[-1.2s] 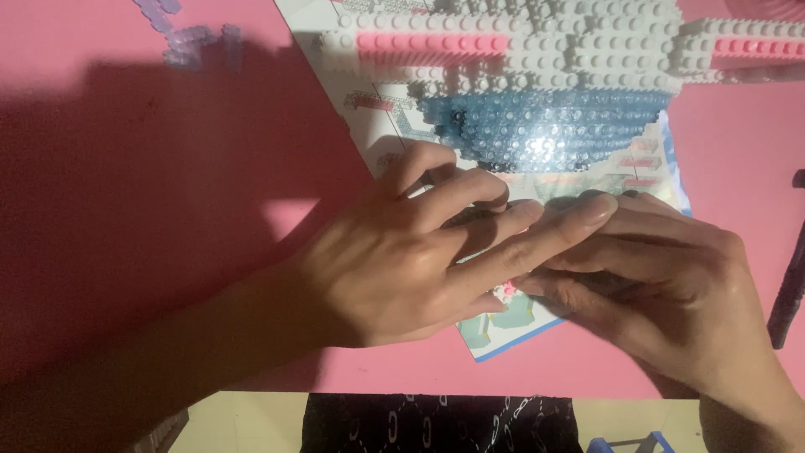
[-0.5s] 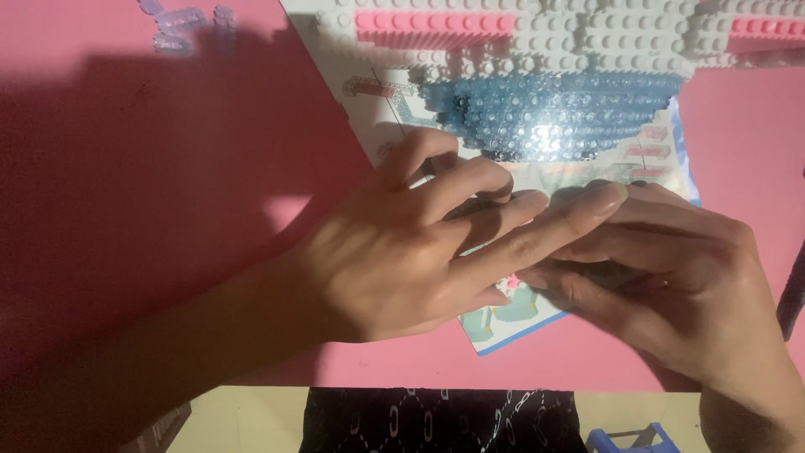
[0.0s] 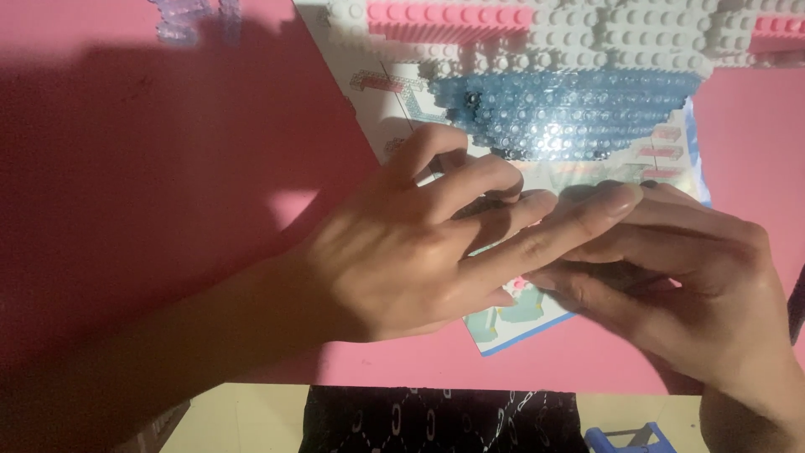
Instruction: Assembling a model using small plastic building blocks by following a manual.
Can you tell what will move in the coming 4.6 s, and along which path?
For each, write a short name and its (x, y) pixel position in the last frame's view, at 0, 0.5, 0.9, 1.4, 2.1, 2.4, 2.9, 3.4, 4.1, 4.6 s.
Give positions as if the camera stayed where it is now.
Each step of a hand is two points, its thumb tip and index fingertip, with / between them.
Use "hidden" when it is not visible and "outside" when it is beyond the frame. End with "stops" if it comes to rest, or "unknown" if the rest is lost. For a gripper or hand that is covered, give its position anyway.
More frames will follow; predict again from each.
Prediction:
pink and white block strip: (518, 281) (515, 283) (512, 286) hidden hidden hidden (525, 251) (527, 240) (522, 246) (519, 242)
left hand: (539, 211)/(608, 201) (537, 211)/(609, 199) (523, 197)/(614, 200) (528, 187)/(618, 205) (526, 202)/(610, 201) (521, 198)/(610, 200) (514, 242)/(561, 279) (506, 246)/(523, 253) (511, 276)/(530, 240) (509, 271)/(535, 242)
right hand: (542, 274)/(539, 255) (541, 281)/(534, 254) (531, 282)/(538, 258) (537, 261)/(546, 278) (529, 270)/(537, 261) (525, 278)/(546, 280) (529, 298)/(565, 285) (520, 296)/(559, 280) (528, 301)/(543, 244) (525, 285)/(539, 237)

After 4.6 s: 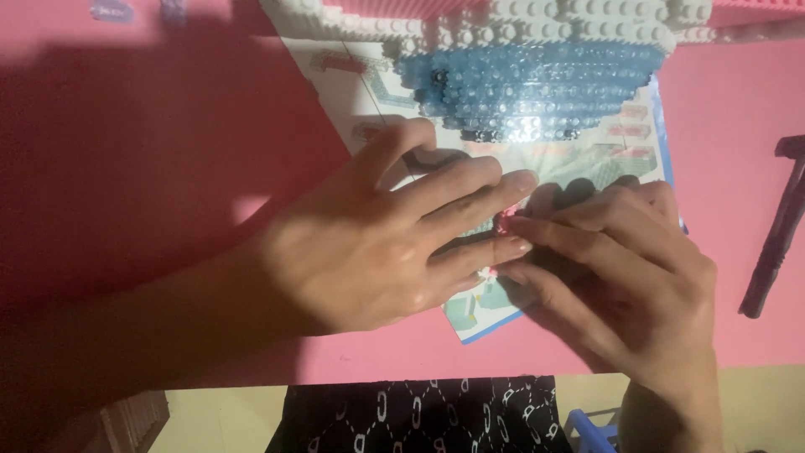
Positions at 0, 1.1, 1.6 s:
pink and white block strip: (502, 232) hidden (532, 225)
left hand: (493, 261)/(518, 231) (501, 302)/(540, 206) (490, 215)/(500, 213)
right hand: (509, 274)/(522, 225) (524, 285)/(536, 262) (527, 262)/(539, 265)

